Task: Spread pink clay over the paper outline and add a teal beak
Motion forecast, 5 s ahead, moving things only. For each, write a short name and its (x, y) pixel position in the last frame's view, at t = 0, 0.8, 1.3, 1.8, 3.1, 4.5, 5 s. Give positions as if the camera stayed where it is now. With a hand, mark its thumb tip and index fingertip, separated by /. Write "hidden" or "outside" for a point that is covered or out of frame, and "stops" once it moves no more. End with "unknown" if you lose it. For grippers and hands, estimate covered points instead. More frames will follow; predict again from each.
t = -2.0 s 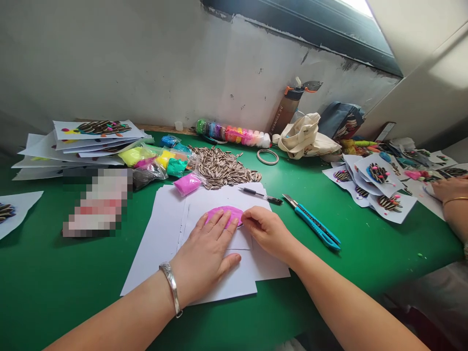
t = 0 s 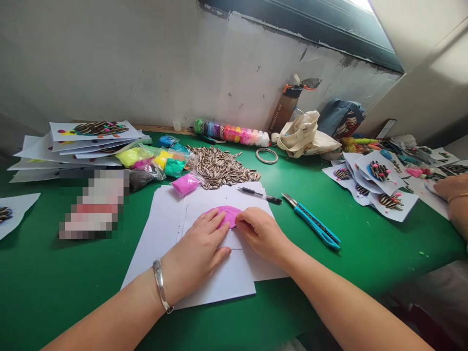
flattened pink clay: (225, 215) (226, 216) (223, 218) (213, 219) stops
sunflower seed: (233, 228) (238, 220) (239, 221) hidden hidden (218, 231) (218, 232)
left hand: (226, 245)/(234, 224) (227, 242)/(233, 223) (206, 221)/(216, 217) (203, 228)/(208, 233) (206, 233)/(210, 235) stops
right hand: (240, 222)/(237, 229) (244, 218)/(240, 223) (247, 223)/(238, 220) (228, 222)/(218, 228) (223, 228)/(214, 233) (227, 228)/(221, 233) (226, 228)/(221, 233)

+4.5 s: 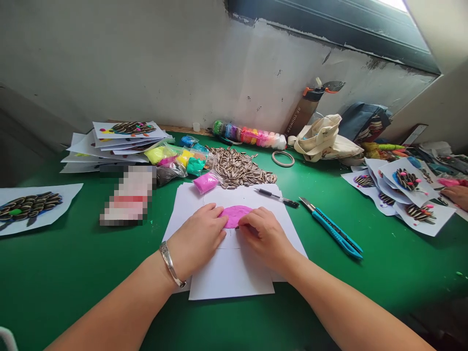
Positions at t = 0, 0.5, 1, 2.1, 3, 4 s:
right hand: (245, 226)/(240, 230) (245, 226)/(240, 230) (247, 226)/(243, 230) (235, 224)/(227, 228) stops

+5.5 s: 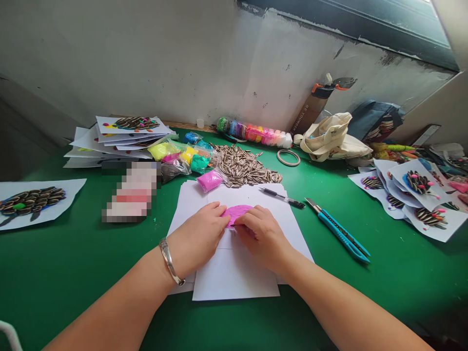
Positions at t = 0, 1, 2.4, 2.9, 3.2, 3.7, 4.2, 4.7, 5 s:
sunflower seed: hidden (238, 221) hidden hidden hidden (230, 221) (245, 206) stops
left hand: (225, 226)/(232, 231) (226, 225)/(231, 230) (221, 225)/(230, 230) (223, 225)/(230, 229) (222, 225)/(229, 230) (222, 225)/(229, 229) (226, 230)/(231, 227) (225, 233)/(228, 230) (223, 232)/(223, 234)
right hand: (240, 225)/(234, 231) (246, 220)/(241, 227) (234, 225)/(227, 229) (234, 224)/(228, 229) (234, 224)/(228, 228) (237, 222)/(232, 227) (252, 208)/(248, 210) stops

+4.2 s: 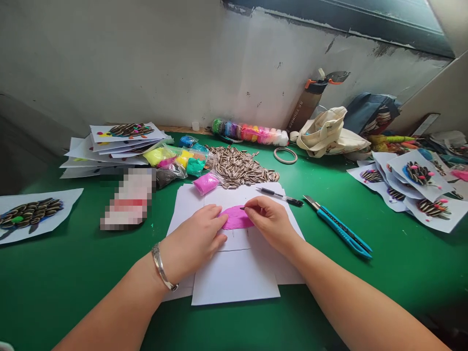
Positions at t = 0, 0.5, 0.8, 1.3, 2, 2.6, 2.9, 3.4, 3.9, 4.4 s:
left hand: (224, 233)/(229, 230) (223, 236)/(226, 232) (220, 235)/(221, 237) (222, 240)/(225, 240) (222, 236)/(223, 233) (227, 230)/(228, 216) (228, 228)/(226, 215) (233, 224)/(229, 207) (239, 224)/(233, 206) (240, 223)/(231, 206)

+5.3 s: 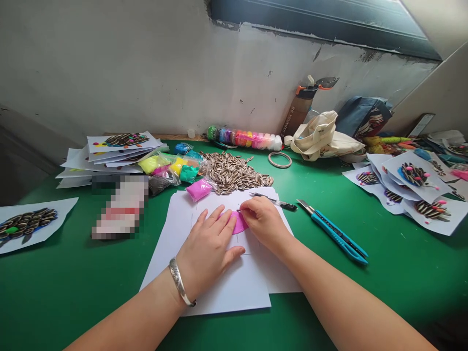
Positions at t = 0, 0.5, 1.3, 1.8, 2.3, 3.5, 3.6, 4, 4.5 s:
right hand: (246, 211)/(241, 214) (245, 208)/(239, 214) (237, 208)/(233, 216) (233, 208)/(230, 215) (239, 210)/(237, 216) (238, 209)/(235, 215) (239, 209)/(236, 215) (245, 210)/(240, 216) (248, 211)/(243, 217)

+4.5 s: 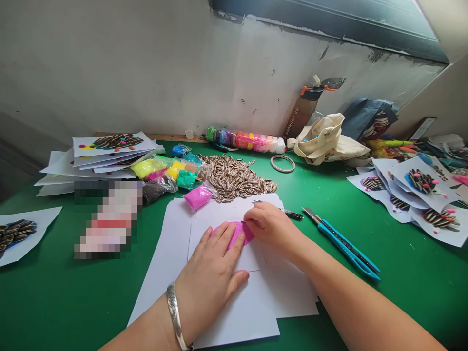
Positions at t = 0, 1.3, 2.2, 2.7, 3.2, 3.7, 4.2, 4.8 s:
sunflower seed: (243, 222) (251, 225) (251, 223) (255, 226) (256, 226) (252, 223) hidden hidden
left hand: (241, 268)/(244, 233) (241, 268)/(245, 234) (241, 268)/(245, 234) (240, 268)/(245, 234) (242, 268)/(246, 236) (239, 265)/(247, 235) (213, 237)/(228, 226) (211, 240)/(223, 235)
right hand: (251, 221)/(246, 228) (260, 225)/(257, 233) (260, 224)/(256, 231) (264, 228)/(253, 229) (265, 230)/(257, 231) (260, 225)/(249, 225) (272, 241)/(249, 240) (270, 254)/(253, 259)

